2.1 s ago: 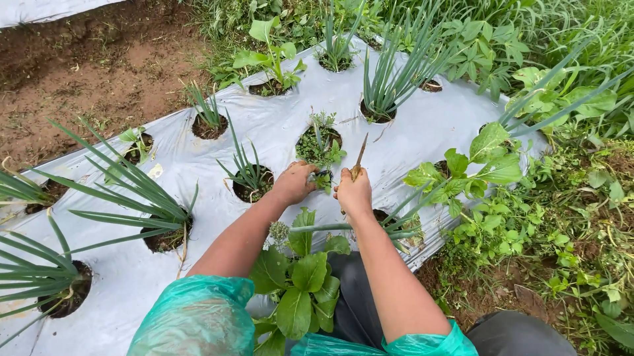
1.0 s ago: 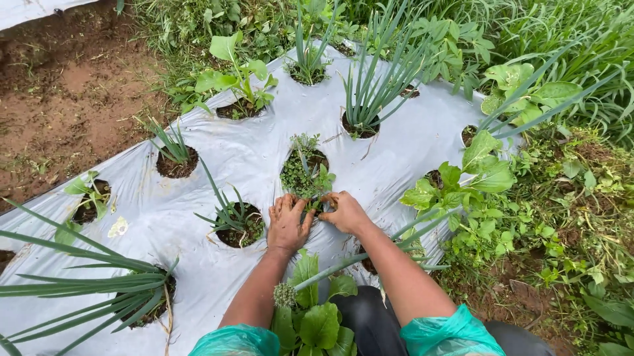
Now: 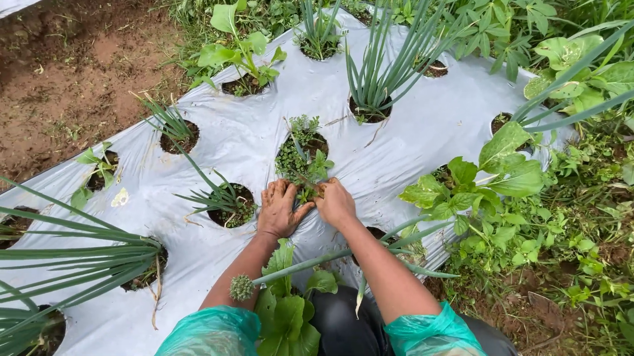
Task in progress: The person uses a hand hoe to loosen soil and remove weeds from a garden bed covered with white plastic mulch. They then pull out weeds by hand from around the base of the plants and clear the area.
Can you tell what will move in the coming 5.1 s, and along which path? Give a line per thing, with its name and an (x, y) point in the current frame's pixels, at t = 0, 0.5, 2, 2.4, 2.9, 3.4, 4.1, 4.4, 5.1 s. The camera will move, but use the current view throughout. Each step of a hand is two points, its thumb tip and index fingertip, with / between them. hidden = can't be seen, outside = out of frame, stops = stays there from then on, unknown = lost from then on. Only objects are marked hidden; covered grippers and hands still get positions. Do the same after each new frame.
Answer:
small wooden-handled weeding knife: hidden hidden hidden hidden hidden hidden (352, 158) (364, 152) (368, 169)
left hand: (312, 206)/(298, 190) (303, 203)/(298, 195) (306, 174)/(304, 181) (311, 181)/(306, 180) (302, 181)/(300, 183) (298, 173)/(283, 157) (295, 172)/(287, 167) (288, 169)/(284, 162) (288, 173)/(283, 158)
right hand: (317, 199)/(317, 199) (311, 186)/(319, 193) (313, 190)/(315, 184) (306, 196)/(315, 187) (307, 191)/(315, 186) (318, 186)/(321, 187) (337, 165)/(348, 160) (351, 163)/(368, 143) (318, 173)/(320, 163)

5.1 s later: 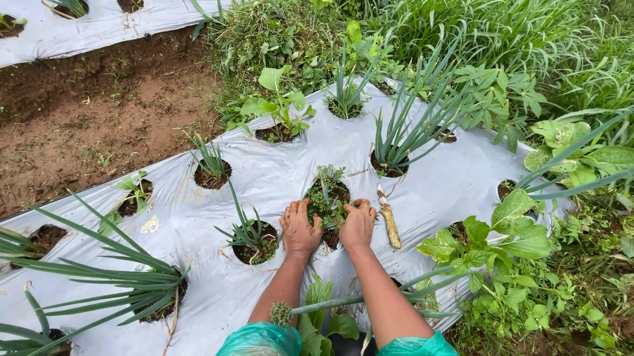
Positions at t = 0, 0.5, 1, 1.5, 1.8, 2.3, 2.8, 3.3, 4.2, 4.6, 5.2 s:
handful of broad-leaved weeds: (338, 213) (345, 212) (345, 211) (352, 210) (358, 213) (349, 213) (351, 211) (358, 209) (350, 211) stops
left hand: (315, 218)/(310, 203) (325, 214)/(315, 204) (325, 217)/(317, 216) (319, 212)/(313, 212) (312, 214)/(309, 207) (320, 213)/(312, 211) (328, 216)/(314, 218) (326, 216)/(313, 216) (322, 218)/(312, 212) (324, 214)/(314, 212) (327, 219)/(317, 215)
right hand: (341, 220)/(343, 211) (339, 218)/(344, 213) (345, 223)/(343, 215) (349, 214)/(350, 208) (355, 212)/(353, 207) (344, 220)/(345, 212) (347, 221)/(348, 212) (354, 211)/(359, 207) (351, 219)/(349, 208) stops

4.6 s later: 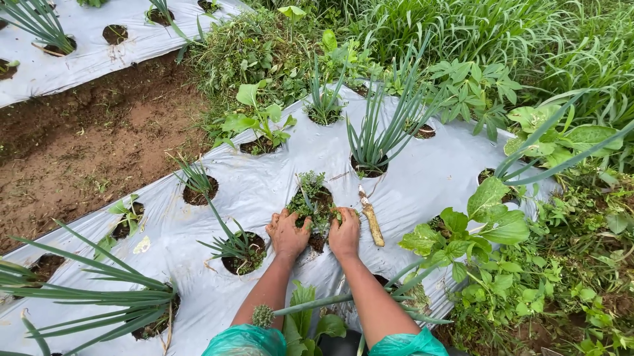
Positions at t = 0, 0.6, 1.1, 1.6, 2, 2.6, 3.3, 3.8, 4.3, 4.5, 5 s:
bunch of small-leaved weeds: (298, 207) (299, 207) (297, 210) (295, 210) (282, 208) (284, 212) stops
left hand: (309, 220)/(300, 218) (312, 224)/(304, 221) (301, 223)/(298, 224) (300, 223)/(297, 225) (288, 217)/(286, 215) (295, 221)/(288, 220) (294, 222)/(284, 210) stops

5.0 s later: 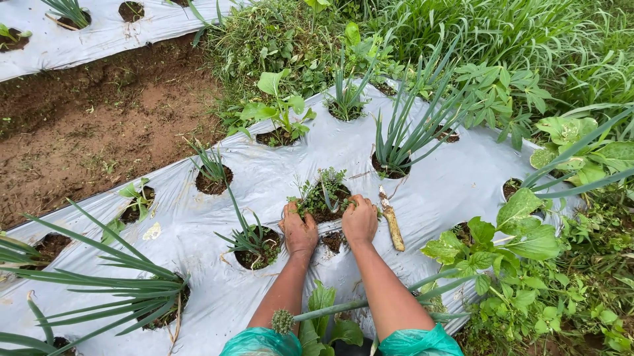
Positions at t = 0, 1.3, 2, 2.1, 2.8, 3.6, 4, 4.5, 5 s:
handful of broad-leaved weeds: (350, 203) (349, 218) stops
bunch of small-leaved weeds: (302, 201) (312, 191) (309, 193) (309, 193) (301, 190) (301, 186) (308, 186) (309, 189) (305, 184)
left hand: (306, 214)/(295, 201) (316, 206)/(316, 196) (311, 204)/(309, 196) (311, 205)/(310, 197) (308, 198)/(308, 195) (304, 196)/(297, 187) (315, 196)/(309, 185) (313, 196)/(310, 194) (315, 191)/(306, 198)
right hand: (353, 206)/(348, 203) (342, 220)/(347, 223) stops

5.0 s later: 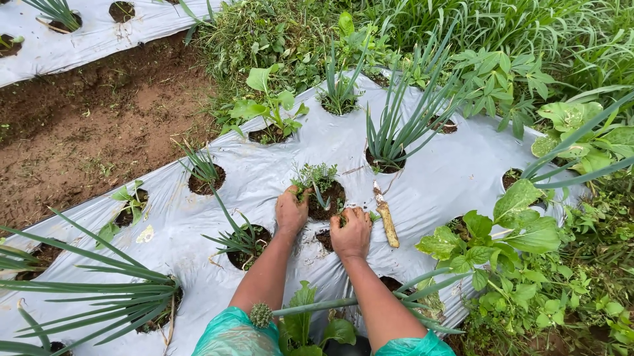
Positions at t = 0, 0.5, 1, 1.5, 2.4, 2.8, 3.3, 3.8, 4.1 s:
bunch of small-leaved weeds: (300, 184) (292, 179) (283, 178) (298, 179) (295, 178) (302, 185) (304, 188) (296, 178) (300, 176)
left hand: (311, 191)/(302, 197) (305, 188)/(292, 192) (292, 180)/(288, 188) (309, 191)/(307, 189) (303, 191)/(301, 190) (312, 201)/(311, 198) (311, 200)/(311, 198) (304, 188)/(303, 184) (313, 192)/(312, 190)

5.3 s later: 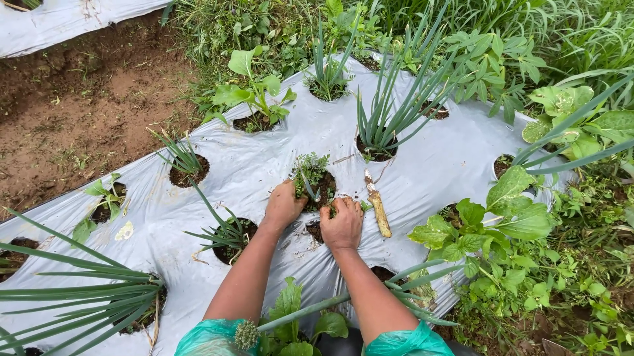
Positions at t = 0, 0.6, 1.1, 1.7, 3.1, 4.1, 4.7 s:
bunch of small-leaved weeds: (299, 182) (302, 186) (288, 174) (288, 173) (287, 178) (294, 180) (273, 171)
left hand: (303, 200)/(297, 197) (305, 196)/(302, 195) (294, 187)/(302, 187) (292, 189)/(293, 196) (295, 186)/(292, 191) (293, 193)/(287, 189) (282, 180)/(279, 186)

